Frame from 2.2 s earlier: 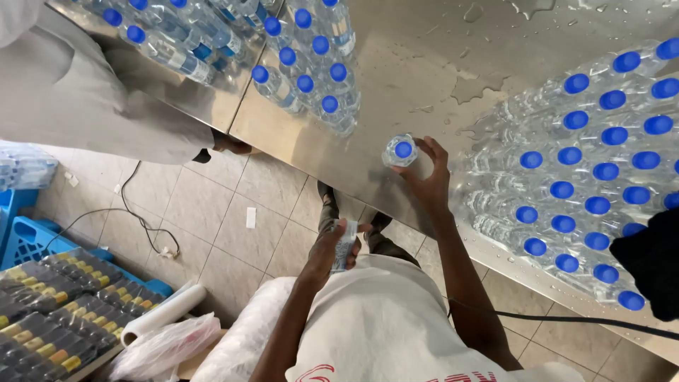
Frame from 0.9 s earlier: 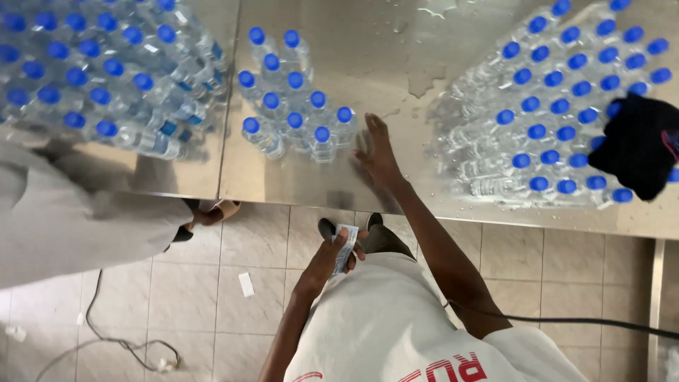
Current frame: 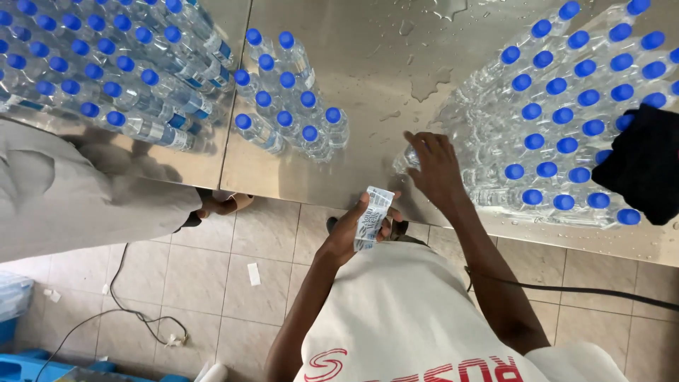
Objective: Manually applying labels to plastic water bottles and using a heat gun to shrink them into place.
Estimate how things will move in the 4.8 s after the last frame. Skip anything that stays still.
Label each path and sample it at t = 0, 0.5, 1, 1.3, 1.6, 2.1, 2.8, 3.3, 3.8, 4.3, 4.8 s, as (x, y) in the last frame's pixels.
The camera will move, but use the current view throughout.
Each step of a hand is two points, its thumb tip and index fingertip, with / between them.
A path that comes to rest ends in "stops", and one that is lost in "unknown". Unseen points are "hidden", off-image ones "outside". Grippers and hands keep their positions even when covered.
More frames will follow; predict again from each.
stack of printed sleeve labels: (372, 219) (394, 219) (374, 215) (366, 217) (372, 214) (368, 208) (366, 207) (337, 216) (346, 210) (388, 207) (376, 205)
blue-capped water bottle: (410, 159) (406, 159) (406, 159) (406, 159) (406, 159) (406, 159) (404, 160) (374, 150) (338, 156) stops
blue-capped water bottle: hidden hidden hidden hidden hidden hidden hidden hidden hidden (459, 173) (399, 167)
Aqua Wells sleeve label: hidden hidden (418, 137) (411, 150) (420, 136) (411, 154) (402, 161) (372, 152) (338, 160) stops
left hand: (364, 193)/(397, 195) (393, 194)/(416, 202) (368, 189)/(394, 195) (359, 191)/(386, 195) (366, 187)/(392, 194) (359, 183)/(386, 187) (357, 184)/(383, 186) (323, 191)/(353, 193) (335, 186)/(364, 186) (384, 182)/(413, 189) (368, 180)/(399, 191)
right hand: (412, 170)/(404, 135) (402, 203)/(397, 168) (438, 133)/(438, 120) (430, 144)/(430, 130) (439, 135)/(439, 122) (433, 157)/(431, 150) (402, 175)/(416, 151) (368, 164)/(380, 142) (422, 162)/(421, 146) (466, 190)/(465, 161) (401, 173)/(399, 153)

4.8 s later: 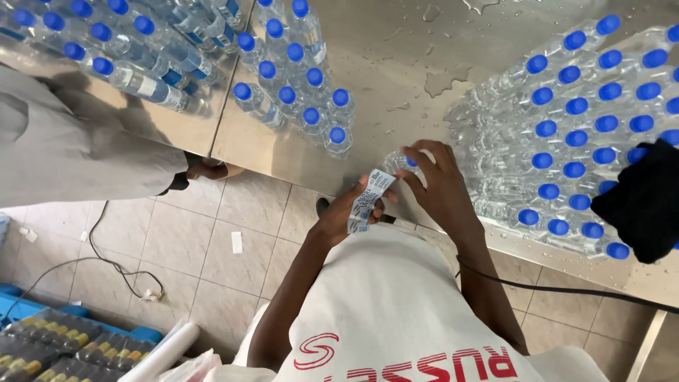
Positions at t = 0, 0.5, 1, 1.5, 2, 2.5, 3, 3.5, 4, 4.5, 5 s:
stack of printed sleeve labels: (369, 199) (373, 203) (368, 191) (371, 192) (362, 193) (351, 194) (329, 204) (375, 198) (387, 200) (379, 205) (363, 207)
blue-capped water bottle: (400, 163) (404, 161) (404, 161) (404, 161) (405, 159) (404, 160) (362, 125) stops
blue-capped water bottle: hidden hidden hidden hidden hidden hidden hidden (506, 212) (452, 183) (402, 152) (402, 152)
Aqua Wells sleeve label: hidden (392, 181) (415, 135) (415, 152) (405, 158) (399, 162) (361, 129) stops
left hand: (365, 172)/(396, 188) (371, 173)/(391, 196) (359, 173)/(386, 184) (364, 175)/(389, 186) (353, 176)/(379, 183) (340, 180)/(366, 185) (316, 189)/(343, 190) (368, 181)/(390, 191) (381, 183)/(405, 195) (372, 188)/(400, 206) (363, 182)/(387, 202)
right hand: (400, 170)/(402, 149) (402, 178)/(402, 157) (431, 134)/(430, 119) (435, 153)/(430, 136) (404, 177)/(429, 147) (393, 173)/(410, 156) (347, 146)/(367, 117) (501, 235)/(520, 206) (454, 200)/(465, 176) (421, 164)/(425, 137) (432, 142)/(443, 124)

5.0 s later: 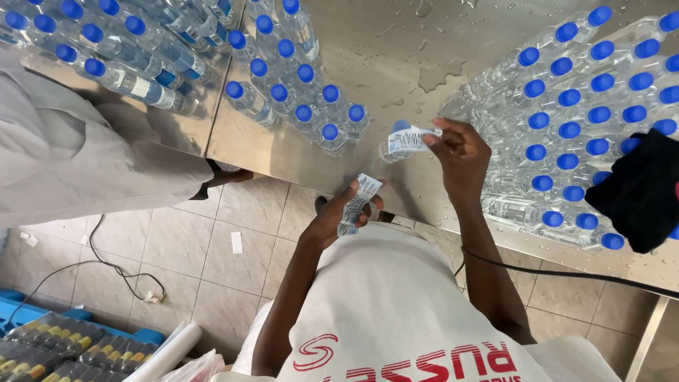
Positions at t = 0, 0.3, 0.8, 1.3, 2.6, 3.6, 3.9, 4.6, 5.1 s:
stack of printed sleeve labels: (359, 204) (355, 205) (351, 204) (351, 204) (325, 145) (321, 134) (324, 156) (314, 195) (299, 208)
blue-capped water bottle: (332, 105) (332, 105) (332, 105) (332, 105) (322, 88) hidden hidden hidden hidden
blue-capped water bottle: (332, 139) (332, 139) (332, 139) (332, 139) (338, 122) hidden hidden hidden hidden
blue-capped water bottle: (355, 122) (355, 122) (355, 122) (355, 122) (349, 97) hidden hidden hidden hidden
blue-capped water bottle: (397, 147) (397, 147) (397, 147) (398, 145) (363, 120) hidden hidden hidden hidden
blue-capped water bottle: hidden hidden hidden hidden hidden hidden (504, 84) (365, 134) (366, 133)
cluster of labeled water bottles: (279, 69) (279, 69) (279, 69) (279, 69) (265, 58) (267, 32) stops
Aqua Wells sleeve label: (413, 139) (407, 137) (404, 144) (396, 147) (361, 124) hidden hidden hidden hidden
left hand: (358, 178)/(382, 198) (353, 180)/(378, 196) (349, 180)/(373, 191) (348, 179)/(372, 188) (304, 131)/(304, 122) (307, 115)/(330, 121) (319, 133)/(345, 139) (305, 179)/(323, 160) (289, 196)/(308, 172)
right hand: (426, 136)/(437, 119) (419, 132)/(425, 117) (418, 145)/(419, 131) (394, 161)/(414, 130) (327, 140)/(380, 116) (388, 43)/(398, 25) (481, 83)/(509, 57) (370, 145)/(361, 121) outside

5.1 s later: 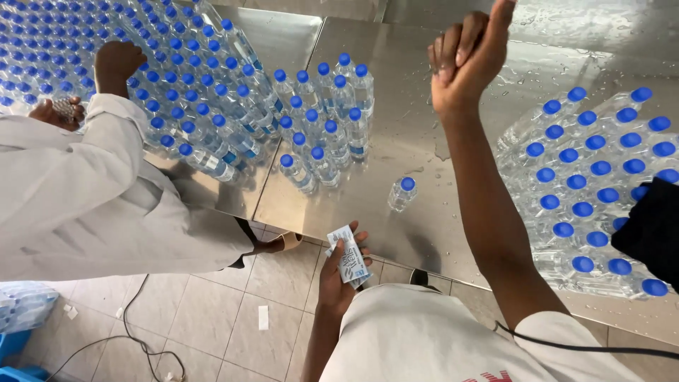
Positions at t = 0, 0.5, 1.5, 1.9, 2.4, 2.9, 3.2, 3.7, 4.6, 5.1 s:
stack of printed sleeve labels: (348, 255) (343, 249) (342, 230) (372, 226) (399, 232) (385, 236) (372, 239) (370, 239) (374, 236) (377, 238)
Aqua Wells sleeve label: hidden hidden hidden hidden hidden (419, 183) (414, 167) (405, 166) (409, 161) (412, 169)
left hand: (340, 243)/(355, 224) (336, 236)/(350, 218) (343, 216)/(361, 209) (373, 207)/(395, 208) (393, 207)/(416, 224) (375, 214)/(402, 222) (363, 217)/(388, 220) (360, 218)/(386, 221) (364, 215)/(390, 217) (367, 217)/(392, 218)
right hand: (505, 5)/(465, 60) (424, 68)/(420, 108) (416, 83)/(416, 128) (432, 119)/(429, 143) (401, 214)/(400, 181) (430, 177)/(427, 160) (425, 173)/(413, 150) (423, 168)/(418, 157) (428, 161)/(421, 152) (431, 168)/(423, 160)

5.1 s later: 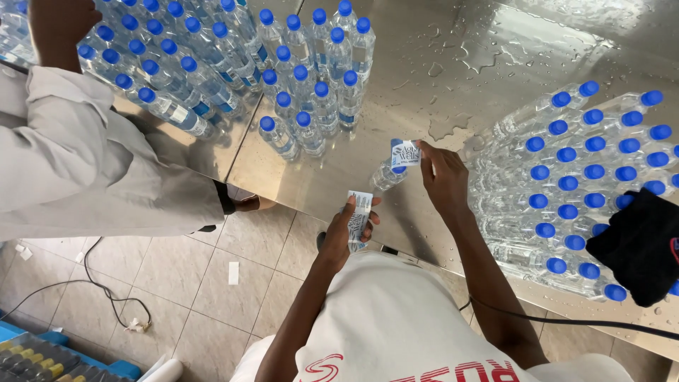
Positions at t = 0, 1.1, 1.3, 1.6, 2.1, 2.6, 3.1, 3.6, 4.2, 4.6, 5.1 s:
stack of printed sleeve labels: (359, 220) (379, 176) (373, 173) (338, 202) (331, 223) (311, 226) (316, 227) (367, 220) (372, 226) (384, 225) (367, 220)
blue-capped water bottle: (389, 174) (389, 174) (391, 172) (391, 171) (392, 173) (382, 163) (334, 131) stops
blue-capped water bottle: hidden hidden hidden hidden hidden hidden hidden (499, 150) (406, 192) (414, 185) (414, 185)
Aqua Wells sleeve label: (405, 153) (395, 170) (393, 170) (393, 168) (388, 175) (379, 166) (335, 137) stops
Aqua Wells sleeve label: hidden hidden hidden hidden hidden hidden hidden hidden hidden (393, 212) (427, 159)
left hand: (351, 197)/(377, 200) (380, 157)/(394, 184) (372, 154)/(387, 183) (332, 182)/(351, 183) (322, 203)/(341, 200) (300, 206)/(320, 203) (306, 207)/(327, 205) (361, 202)/(386, 197) (374, 208)/(394, 216) (378, 204)/(399, 225) (359, 201)/(385, 211)
right hand: (425, 153)/(418, 143) (400, 183)/(410, 169) (395, 179)/(414, 147) (388, 187)/(412, 142) (377, 189)/(394, 164) (369, 180)/(385, 161) (418, 139)/(426, 118) (497, 165)/(505, 141) (392, 203)/(394, 185) (399, 206)/(400, 187) (443, 160)/(445, 141)

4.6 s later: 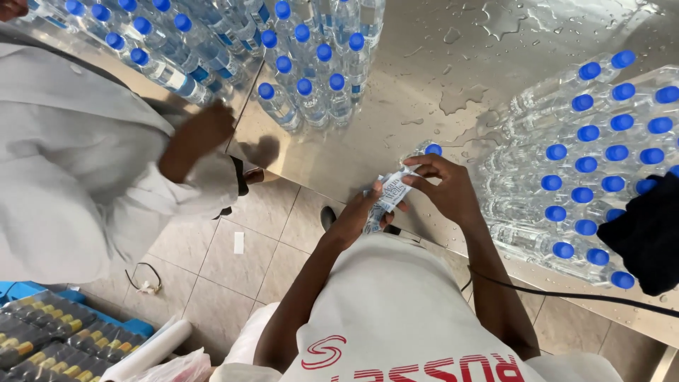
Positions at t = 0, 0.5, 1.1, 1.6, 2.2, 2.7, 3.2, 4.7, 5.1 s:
stack of printed sleeve labels: (386, 199) (369, 194) (373, 196) (362, 196) (368, 195) (338, 198) (303, 206) (420, 221) (433, 237)
blue-capped water bottle: (421, 158) (421, 158) (421, 158) (421, 158) (421, 156) (418, 155) (360, 88) (375, 89) (375, 89)
Aqua Wells sleeve label: (397, 186) (436, 131) (436, 142) (419, 157) (418, 157) (414, 157) (359, 96) (376, 97) (376, 97)
left hand: (381, 177)/(402, 199) (362, 174)/(388, 185) (366, 176)/(390, 187) (354, 177)/(380, 185) (360, 175)/(384, 183) (325, 180)/(354, 181) (283, 185)/(323, 191) (410, 196)/(435, 209) (434, 216)/(445, 209)
right hand: (403, 180)/(406, 160) (454, 132)/(457, 110) (454, 138)/(455, 124) (440, 161)/(444, 147) (412, 172)/(435, 147) (407, 173)/(427, 151) (350, 111)/(374, 80) (440, 186)/(430, 163) (442, 218)/(442, 203)

